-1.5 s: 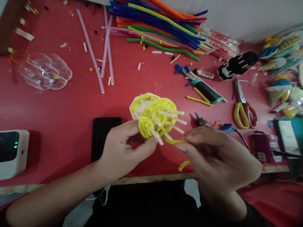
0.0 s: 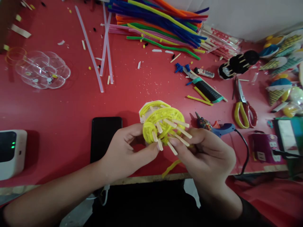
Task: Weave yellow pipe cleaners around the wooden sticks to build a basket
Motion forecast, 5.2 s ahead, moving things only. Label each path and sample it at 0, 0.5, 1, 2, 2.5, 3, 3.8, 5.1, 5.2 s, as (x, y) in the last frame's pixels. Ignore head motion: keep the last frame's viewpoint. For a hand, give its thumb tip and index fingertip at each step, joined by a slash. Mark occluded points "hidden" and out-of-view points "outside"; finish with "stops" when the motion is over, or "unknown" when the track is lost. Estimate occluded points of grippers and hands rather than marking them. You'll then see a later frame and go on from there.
yellow woven basket with wooden sticks: (162, 123) (161, 122) (161, 122) (156, 120) (157, 119) (156, 119) (160, 122) (161, 124) (162, 124)
long yellow pipe cleaner: (175, 164) (175, 164) (171, 164) (169, 162) (178, 165) (184, 171) hidden hidden hidden
left hand: (161, 145)/(164, 142) (162, 146)/(166, 142) (161, 148)/(168, 142) (159, 137)/(162, 133) (159, 138)/(162, 133) (154, 140)/(158, 136) (166, 144)/(164, 133) (161, 148)/(168, 138) (166, 151)/(172, 136)
right hand: (167, 141)/(182, 151) (167, 140)/(179, 147) (166, 142)/(181, 153) (171, 140)/(164, 136) (173, 138)/(169, 136) (167, 137)/(171, 136) (175, 139)/(169, 138) (170, 146)/(164, 144) (172, 143)/(168, 142)

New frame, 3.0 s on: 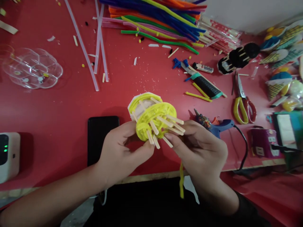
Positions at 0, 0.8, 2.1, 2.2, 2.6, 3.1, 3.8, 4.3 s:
yellow woven basket with wooden sticks: (153, 117) (157, 121) (158, 123) (159, 123) (159, 123) (159, 122) (160, 121) (157, 122)
long yellow pipe cleaner: (182, 170) hidden hidden hidden hidden hidden hidden (184, 136)
left hand: (151, 140)/(155, 135) (163, 143)/(161, 132) (158, 147)/(166, 137) (163, 150)/(169, 135) (164, 145)/(169, 132) (173, 161)/(164, 133) (168, 158)/(163, 133) (172, 159)/(165, 128)
right hand: (165, 135)/(169, 135) (173, 138)/(166, 138) (168, 145)/(161, 143) (170, 142)/(165, 142) (167, 142)/(165, 139) (166, 149)/(162, 145) (174, 141)/(172, 143) (173, 139)/(178, 128)

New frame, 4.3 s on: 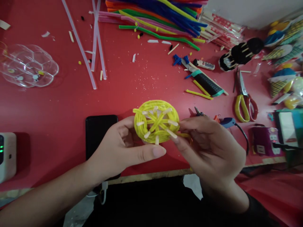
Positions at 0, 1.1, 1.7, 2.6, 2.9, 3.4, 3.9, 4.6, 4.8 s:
left hand: (171, 159)/(165, 128) (163, 134)/(162, 124) (169, 152)/(165, 127) (164, 143)/(161, 134) (167, 143)/(161, 134) (157, 148)/(157, 139) (155, 145)/(156, 141) (151, 142)/(153, 141) (148, 142)/(154, 140)
right hand: (173, 139)/(178, 127) (171, 138)/(166, 136) (170, 141)/(167, 139) (168, 142)/(166, 142) (171, 142)/(166, 141) (168, 148)/(164, 147) (167, 147)/(162, 142) (168, 141)/(160, 138) (167, 140)/(159, 138)

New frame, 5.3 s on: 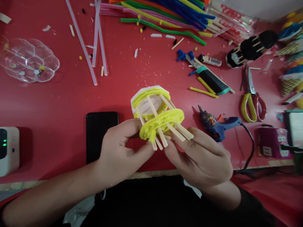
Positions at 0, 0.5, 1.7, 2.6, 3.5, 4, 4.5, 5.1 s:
yellow woven basket with wooden sticks: (158, 115) (159, 116) (154, 113) (151, 112) (139, 101) (141, 100) (141, 101) (138, 99)
long yellow pipe cleaner: hidden hidden hidden (176, 135) (219, 96) (238, 96) (230, 98) (221, 94)
blue hot glue gun: (218, 124) (218, 124) (218, 124) (218, 124) (218, 124) (218, 126) (209, 141) (197, 162)
left hand: (151, 140)/(155, 139) (165, 137)/(162, 123) (162, 137)/(155, 118) (160, 133)/(152, 119) (145, 113)/(135, 113) (149, 112)/(138, 112) (148, 116)/(139, 110) (147, 115)/(136, 110)
right hand: (169, 137)/(160, 137) (174, 136)/(166, 134) (171, 135)/(166, 134) (174, 136)/(170, 133) unknown

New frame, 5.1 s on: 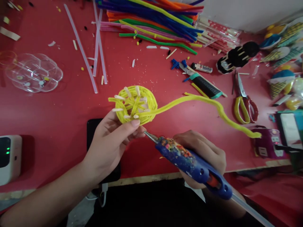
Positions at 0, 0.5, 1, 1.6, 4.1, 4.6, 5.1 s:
yellow woven basket with wooden sticks: (136, 106) (140, 109) (141, 110) (142, 111) (147, 115) (148, 116) (142, 112)
long yellow pipe cleaner: (208, 101) (198, 110) (197, 113) (200, 114) (224, 131) (227, 130) (202, 115)
blue hot glue gun: (192, 164) (192, 158) (196, 155) (199, 156) hidden (228, 162) (210, 138)
left hand: (144, 120)/(134, 116) (148, 124)/(141, 118) (148, 125)/(143, 114) (149, 126)/(145, 116) (153, 136)/(144, 120) (156, 139)/(148, 122) (149, 129)/(142, 123)
right hand: (179, 157)/(173, 147) (180, 155)/(176, 146) (185, 152)/(181, 145) (188, 155)/(188, 149) unknown

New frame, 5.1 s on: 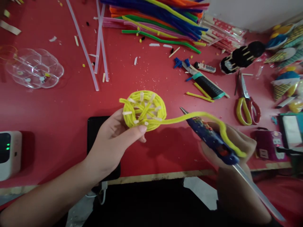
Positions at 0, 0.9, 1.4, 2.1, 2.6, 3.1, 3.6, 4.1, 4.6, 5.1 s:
yellow woven basket with wooden sticks: (144, 111) (145, 111) (144, 111) (146, 113) (146, 114) (145, 115) (145, 116) stops
long yellow pipe cleaner: (206, 115) (197, 115) (164, 127) (172, 158) (171, 156) (170, 154) (169, 153) (178, 144) (177, 136) (181, 148)
blue hot glue gun: (212, 139) (220, 128) stops
left hand: (151, 128)/(144, 121) (152, 124)/(147, 117) (151, 122)/(146, 114) (158, 133)/(150, 115) (157, 133)/(149, 118) (156, 135)/(149, 120) (159, 135)/(147, 120) (161, 132)/(148, 120) (162, 136)/(150, 118) (160, 138)/(153, 121)
right hand: (202, 140)/(202, 132) (191, 140)/(188, 128) (166, 130)/(162, 127) (167, 131)/(158, 131) (166, 131)/(154, 136) (164, 130)/(156, 136) (162, 133)/(162, 135) (163, 129)/(165, 132) (165, 130)/(162, 136) (162, 129)/(170, 115)

